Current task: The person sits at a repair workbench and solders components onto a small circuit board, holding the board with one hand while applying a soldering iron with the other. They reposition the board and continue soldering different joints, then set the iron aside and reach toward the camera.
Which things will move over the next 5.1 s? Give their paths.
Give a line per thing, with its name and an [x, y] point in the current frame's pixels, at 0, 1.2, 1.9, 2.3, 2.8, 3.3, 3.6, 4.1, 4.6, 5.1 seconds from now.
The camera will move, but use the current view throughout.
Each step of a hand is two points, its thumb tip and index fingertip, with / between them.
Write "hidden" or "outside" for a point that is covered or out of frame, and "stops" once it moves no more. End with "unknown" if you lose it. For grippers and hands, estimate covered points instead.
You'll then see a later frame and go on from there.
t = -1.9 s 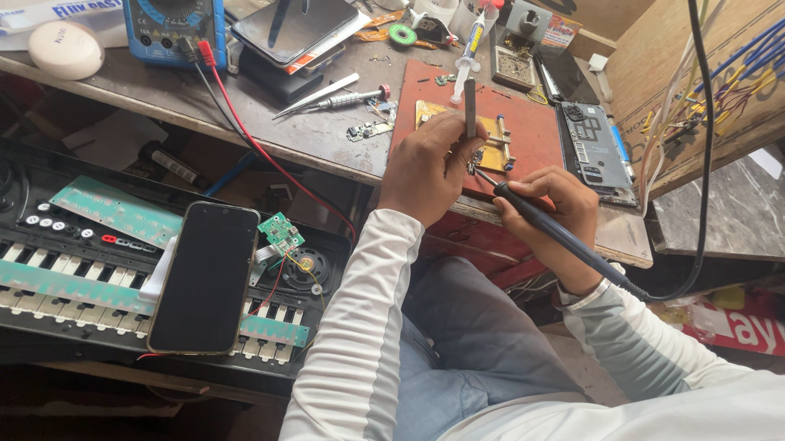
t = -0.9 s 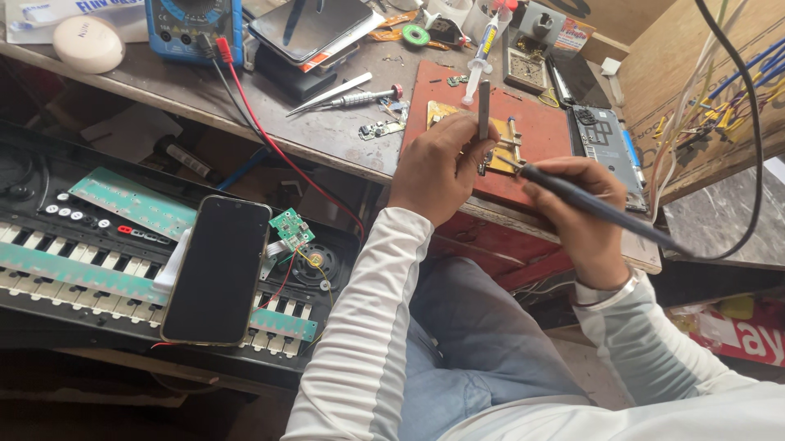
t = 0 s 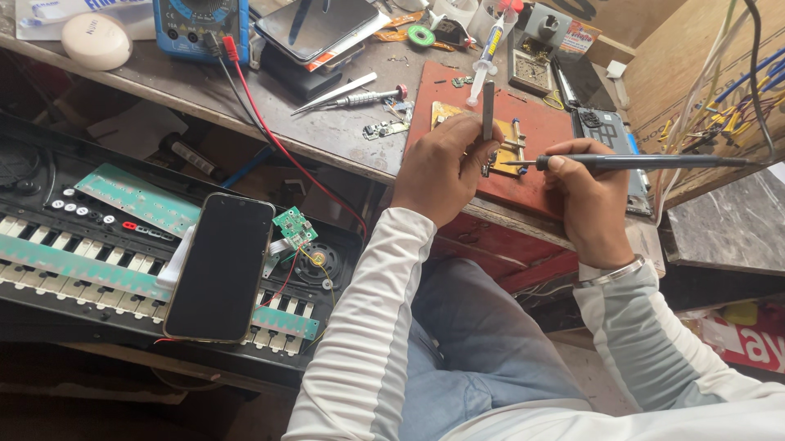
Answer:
dark blue soldering iron: [623, 162] [598, 168] [570, 167] [579, 169] [587, 191] [596, 186] [611, 184] [658, 176] [665, 170] [649, 170]
dark metal tweezers: [488, 123] [469, 123] [447, 122] [455, 127] [452, 125] [440, 92] [495, 97] [534, 122] [533, 116] [515, 110]
small circuit board: [489, 163] [467, 166] [442, 163] [450, 169] [448, 165] [453, 166] [497, 166] [497, 158] [498, 150] [499, 142]
left hand: [492, 143]/[493, 134] [475, 141]/[474, 130] [451, 140]/[450, 131] [458, 143]/[459, 137] [456, 141]/[455, 135] [447, 119]/[445, 124] [490, 138]/[465, 135] [493, 145]/[500, 141] [504, 153]/[508, 126] [497, 148]/[492, 121]
right hand: [554, 161]/[552, 153] [521, 168]/[522, 157] [499, 167]/[503, 157] [515, 164]/[517, 159] [522, 166]/[527, 165] [543, 159]/[547, 153] [565, 154]/[569, 147] [611, 146]/[612, 137] [617, 141]/[617, 133] [597, 140]/[600, 131]

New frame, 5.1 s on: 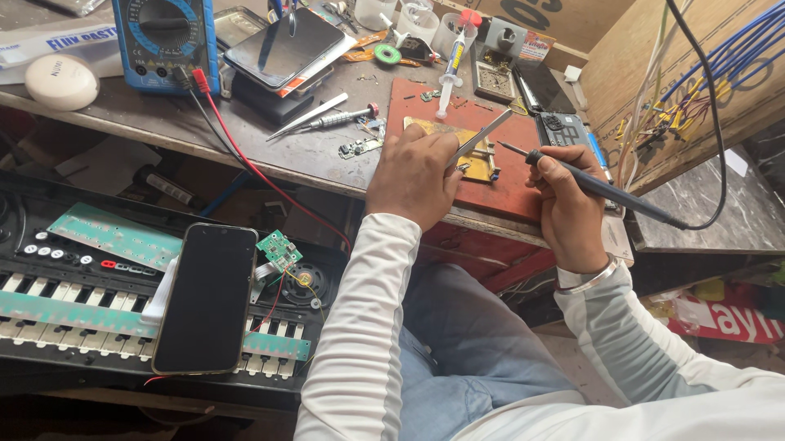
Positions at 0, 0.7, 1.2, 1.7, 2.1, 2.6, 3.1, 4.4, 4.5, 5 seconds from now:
dark blue soldering iron: [594, 185] [591, 185] [572, 187] [570, 182] [565, 179] [563, 177] [559, 179] [556, 176] [557, 173] [562, 171]
dark metal tweezers: [473, 141] [462, 133] [445, 112] [456, 131] [449, 131] [449, 129] [447, 128] [450, 133] [452, 132] [456, 130]
left hand: [462, 174]/[454, 151] [456, 168]/[439, 163] [443, 134]/[447, 135] [462, 142]/[461, 138] [454, 140]/[454, 139] [457, 138]/[454, 136] [456, 137]/[452, 132] [455, 146]/[451, 143] [457, 144]/[453, 140] [461, 141]/[458, 136]
right hand: [547, 161]/[549, 153] [544, 163]/[545, 156] [510, 174]/[511, 170] [512, 170]/[512, 166] [503, 172]/[503, 167] [500, 169]/[500, 162] [495, 172]/[496, 165] [501, 166]/[497, 164] stops

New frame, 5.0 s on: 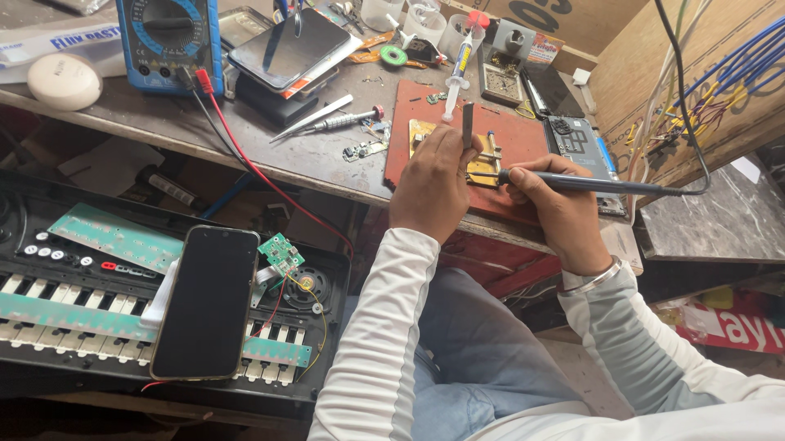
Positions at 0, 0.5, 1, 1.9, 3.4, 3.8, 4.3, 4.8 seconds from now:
dark blue soldering iron: [579, 183] [589, 177] [592, 183] [598, 199] [598, 199] [601, 206] [595, 207] [591, 204]
dark metal tweezers: [467, 138] [477, 133] [476, 137] [480, 148] [481, 146] [468, 149] [475, 151] [474, 148]
left hand: [472, 150]/[469, 145] [483, 146]/[480, 138] [481, 151]/[480, 144] [485, 159]/[485, 155] [489, 161]/[486, 157] [476, 164]/[477, 158] stops
right hand: [518, 172]/[514, 172] [527, 168]/[523, 167] [530, 174]/[525, 173] [531, 189]/[529, 185] [532, 190]/[531, 186] [539, 187]/[536, 183] [527, 201]/[525, 191] [523, 196]/[522, 192]

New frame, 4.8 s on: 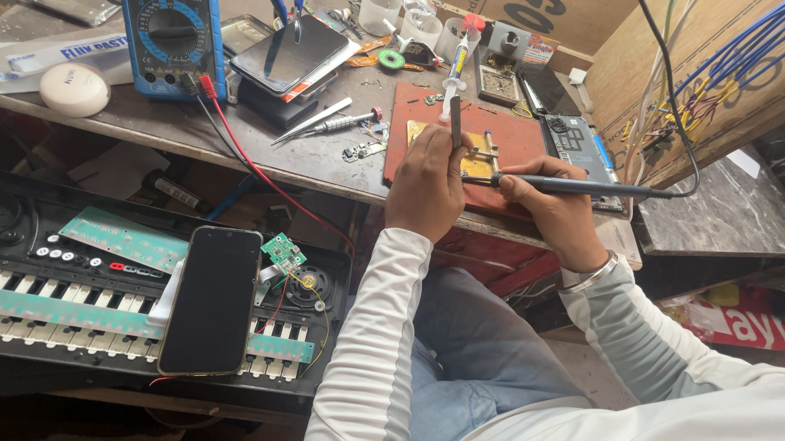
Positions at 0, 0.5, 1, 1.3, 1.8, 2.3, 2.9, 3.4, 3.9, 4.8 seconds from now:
dark blue soldering iron: [569, 186] [574, 186] [569, 186] [567, 183] [570, 184] [567, 186] [570, 190] [573, 194] [571, 193] [607, 187]
dark metal tweezers: [456, 135] [460, 135] [459, 138] [455, 132] [450, 129] [456, 135] [458, 136] [461, 140] [460, 141] [491, 134]
left hand: [461, 148]/[461, 144] [465, 147]/[466, 143] [465, 149]/[465, 145] [460, 145]/[460, 141] [457, 142]/[458, 139] [462, 149]/[459, 146] [464, 148]/[461, 146] [465, 152]/[465, 149] [465, 154]/[462, 150] [495, 146]/[496, 143]
right hand: [506, 181]/[506, 178] [509, 182]/[510, 178] [507, 179]/[506, 176] [503, 177]/[504, 173] [506, 176]/[507, 172] [502, 178]/[504, 176] [505, 181]/[507, 178] [505, 186]/[508, 180] [504, 183]/[506, 180] [536, 177]/[537, 176]

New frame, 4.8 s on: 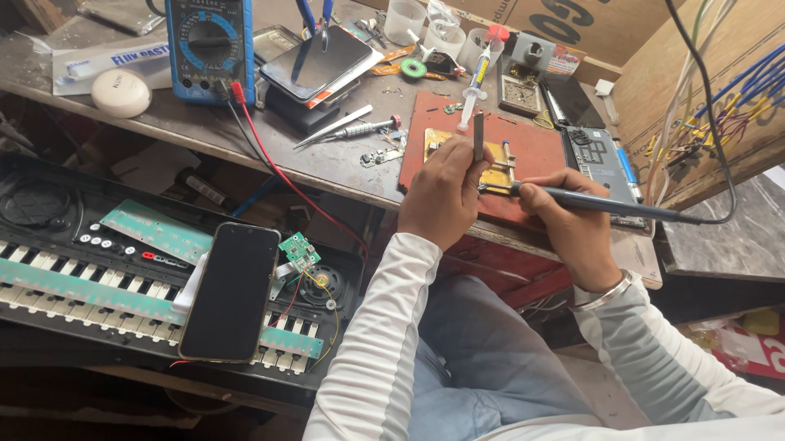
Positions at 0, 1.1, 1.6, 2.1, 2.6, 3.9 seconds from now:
dark blue soldering iron: [594, 202] [587, 199] [569, 196] [556, 192] [560, 197] [567, 198]
dark metal tweezers: [478, 148] [486, 146] [467, 143] [450, 137] [431, 126] [456, 133]
small circuit board: hidden [468, 189] [457, 185] [446, 181] [433, 177] [452, 178]
left hand: [482, 159]/[483, 157] [463, 190]/[461, 170] [447, 183]/[444, 172] [429, 175]/[431, 165] [422, 148]/[426, 143] [444, 175]/[441, 157]
right hand: [526, 189]/[529, 188] [532, 178]/[532, 178] [518, 177]/[517, 177] [504, 171]/[506, 170] [504, 177]/[506, 176] [513, 180]/[514, 178]

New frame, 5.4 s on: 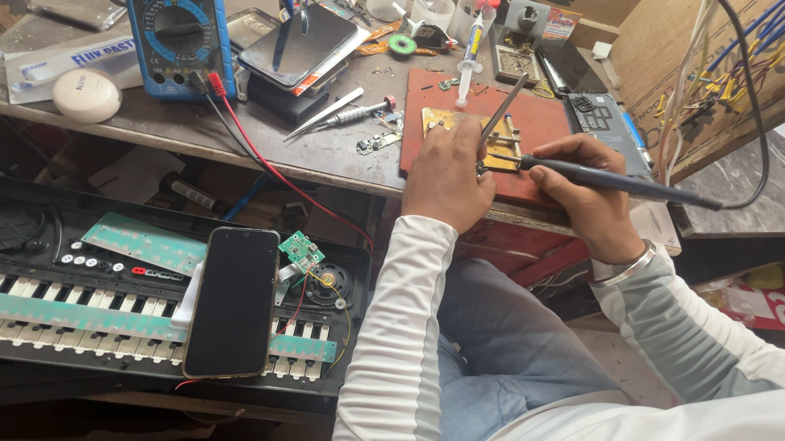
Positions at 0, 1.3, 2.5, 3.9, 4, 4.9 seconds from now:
dark blue soldering iron: [606, 180] [603, 161] [609, 178] [610, 193] stops
dark metal tweezers: [495, 118] [501, 88] [451, 94] [464, 114] stops
small circuit board: [482, 169] [483, 142] [485, 156] [488, 175] stops
left hand: [485, 176]/[476, 148] [490, 148]/[477, 124] [469, 109]/[470, 102] [478, 135]/[477, 126] stops
right hand: [538, 169]/[541, 155] [527, 161]/[528, 140] [533, 175]/[533, 157] [534, 187]/[535, 169] stops

